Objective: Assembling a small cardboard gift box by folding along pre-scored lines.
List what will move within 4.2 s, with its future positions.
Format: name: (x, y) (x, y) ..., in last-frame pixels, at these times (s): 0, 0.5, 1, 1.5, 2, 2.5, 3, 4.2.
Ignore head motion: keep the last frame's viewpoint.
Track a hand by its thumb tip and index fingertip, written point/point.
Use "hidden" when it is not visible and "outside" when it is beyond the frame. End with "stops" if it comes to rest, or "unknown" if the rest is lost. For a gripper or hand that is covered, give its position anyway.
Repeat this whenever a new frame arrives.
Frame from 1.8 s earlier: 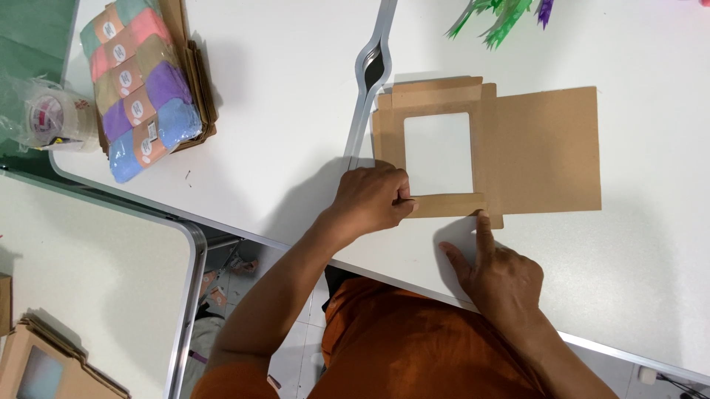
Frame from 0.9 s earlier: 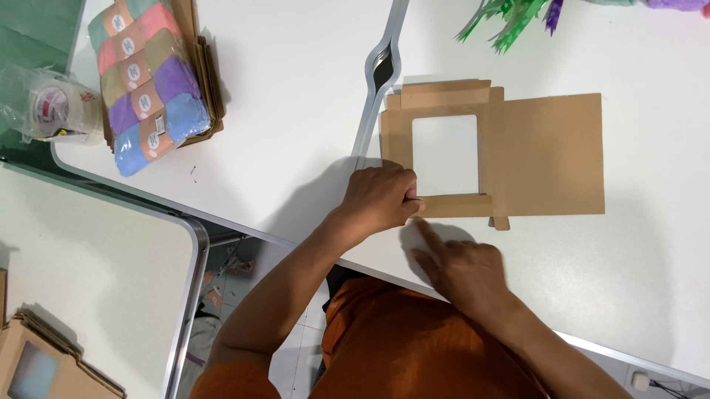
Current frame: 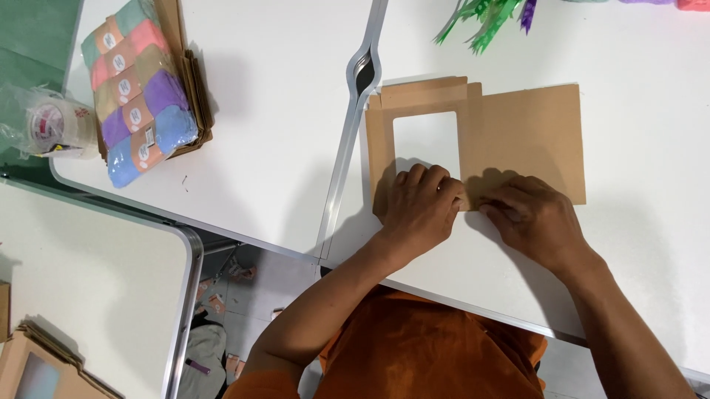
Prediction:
brown cardboard gift box with window: (473, 150) (475, 149) (473, 150) (471, 151) (471, 151) (474, 171) (472, 202) (413, 151)
left hand: (452, 199)/(452, 197) (456, 200)/(451, 197) (389, 230)/(386, 211) (383, 213)/(376, 194) (370, 212)/(375, 193) (378, 175)/(368, 167) (406, 132)/(409, 116) (439, 214)/(438, 210)
right hand: (487, 208)/(488, 195) (474, 206)/(507, 211) (491, 216)/(503, 210) (468, 215)/(502, 214) (476, 213)/(500, 212) (470, 241)/(466, 227) (496, 109)/(455, 95) (494, 222)/(492, 208)

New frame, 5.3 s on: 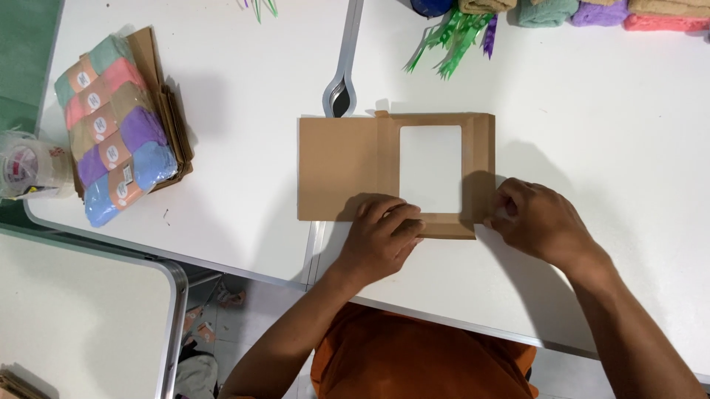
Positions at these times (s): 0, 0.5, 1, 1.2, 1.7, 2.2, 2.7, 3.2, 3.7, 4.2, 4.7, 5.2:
left hand: (417, 231)/(419, 227) (413, 227)/(406, 231) (412, 215)/(414, 212) (409, 213)/(407, 207) (408, 209)/(400, 208) (406, 208)/(399, 208) (390, 222)/(393, 218) (383, 228)/(371, 229) (384, 218)/(373, 205) (395, 227)/(392, 190) (415, 233)/(400, 235) (417, 224)/(401, 216)
right hand: (493, 221)/(504, 217) (469, 231)/(464, 220) (468, 220)/(471, 208) (468, 213)/(479, 198) (405, 254)/(405, 243) (431, 241)/(442, 238) (439, 227)/(443, 216) (431, 223)/(441, 214) (430, 223)/(441, 214) (445, 215)/(441, 198) (443, 229)/(443, 226) (431, 219)/(454, 212)

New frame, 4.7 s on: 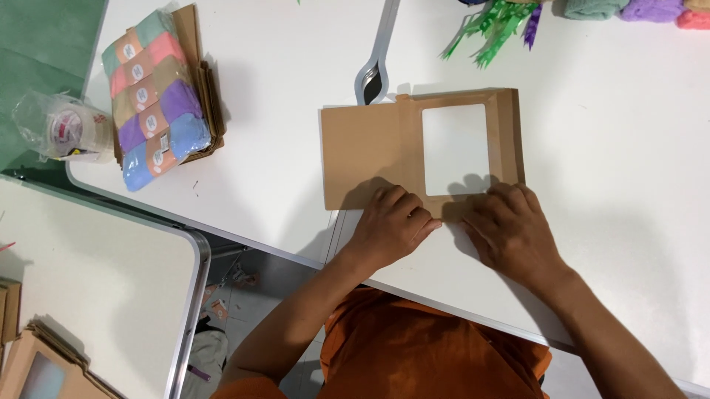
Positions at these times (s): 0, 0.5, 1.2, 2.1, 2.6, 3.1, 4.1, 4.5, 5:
brown cardboard gift box with window: (418, 153) (419, 154) (418, 155) (420, 154) (419, 154) (420, 156) (424, 168) (419, 203) (423, 208)
left hand: (436, 221)/(421, 222) (438, 214)/(423, 205) (425, 216)/(420, 203) (414, 207)/(420, 196) (413, 208)/(417, 200) (438, 219)/(438, 208) (447, 246)/(435, 237) (399, 150)/(397, 148) (416, 155)/(380, 159)
right hand: (466, 219)/(466, 216) (453, 210)/(477, 204) (496, 215)/(527, 180) (436, 215)/(463, 208) (476, 218)/(507, 206) (519, 213)/(513, 188) (521, 223)/(508, 207) (516, 222)/(512, 210) (517, 195)/(518, 192)

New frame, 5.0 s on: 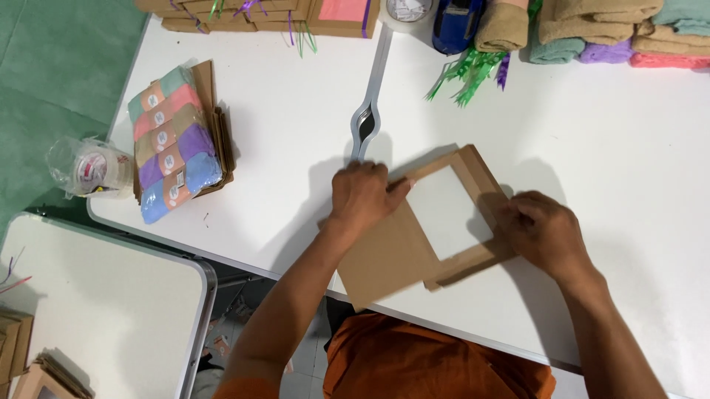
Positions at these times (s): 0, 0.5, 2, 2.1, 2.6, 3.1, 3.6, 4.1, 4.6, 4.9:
brown cardboard gift box with window: (418, 231) (420, 218) (465, 222) (466, 221) (466, 216) (491, 220) (504, 226) (506, 225) (507, 212) (506, 211)
left hand: (409, 181)/(376, 187) (433, 148)/(440, 130) (416, 159)/(413, 146) (410, 160)/(415, 143) (413, 156)/(414, 149) (425, 181)/(411, 180) (443, 172)/(437, 171) (448, 164)/(453, 147) (441, 161)/(442, 147) (440, 166)/(437, 149)
right hand: (504, 215)/(505, 213) (529, 200)/(508, 193) (520, 152)/(529, 127) (522, 149)/(524, 128) (506, 135)/(526, 106) (508, 159)/(502, 146) (500, 159)/(493, 155) (486, 169)/(487, 155) (453, 254)/(442, 249) (446, 252)/(441, 246)

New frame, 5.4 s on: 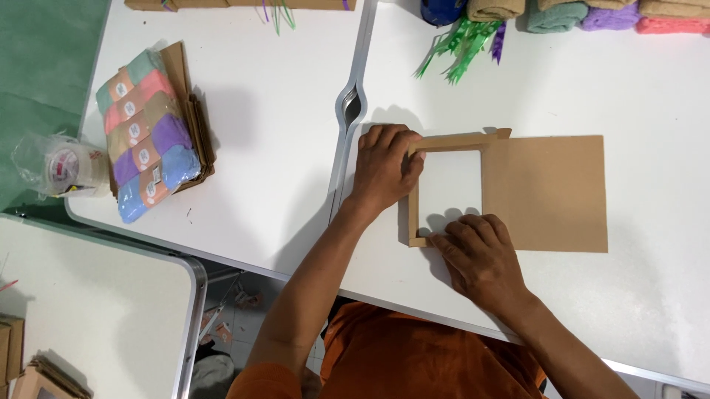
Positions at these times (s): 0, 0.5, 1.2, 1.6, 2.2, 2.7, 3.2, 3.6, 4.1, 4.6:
left hand: (421, 155)/(421, 138) (424, 157)/(425, 146) (441, 155)/(450, 149) (440, 153)/(451, 143) (439, 154)/(453, 144) (439, 154)/(449, 148) (443, 156)/(446, 149) stops
right hand: (442, 243)/(432, 239) (508, 147)/(507, 131) (509, 153)/(495, 149) (541, 224)/(520, 203) (511, 252)/(501, 240) (509, 262)/(504, 245) (572, 233)/(628, 211) (551, 237)/(607, 242) (554, 248)/(632, 231) (560, 232)/(605, 234)

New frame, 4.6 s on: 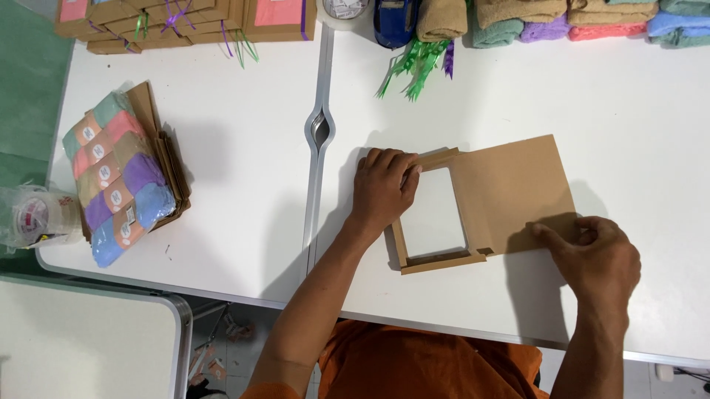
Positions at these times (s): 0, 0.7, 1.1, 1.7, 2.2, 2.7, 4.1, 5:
brown cardboard gift box with window: (475, 205) (475, 198) (466, 195) (462, 193) (467, 192) (464, 191) (447, 207) (423, 212)
left hand: (414, 167)/(415, 163) (425, 177)/(400, 153) (464, 262)/(452, 256) (462, 259)/(453, 253) (469, 261)/(452, 256) (472, 258)/(458, 254) (435, 158)/(427, 151) (405, 153)/(420, 139)
right hand: (534, 227)/(575, 225) (555, 226)/(577, 216) (532, 209)/(574, 204) (535, 207)/(593, 180) (549, 203)/(569, 192) (508, 221)/(502, 227) (488, 235)/(520, 269) (467, 258)/(474, 229)

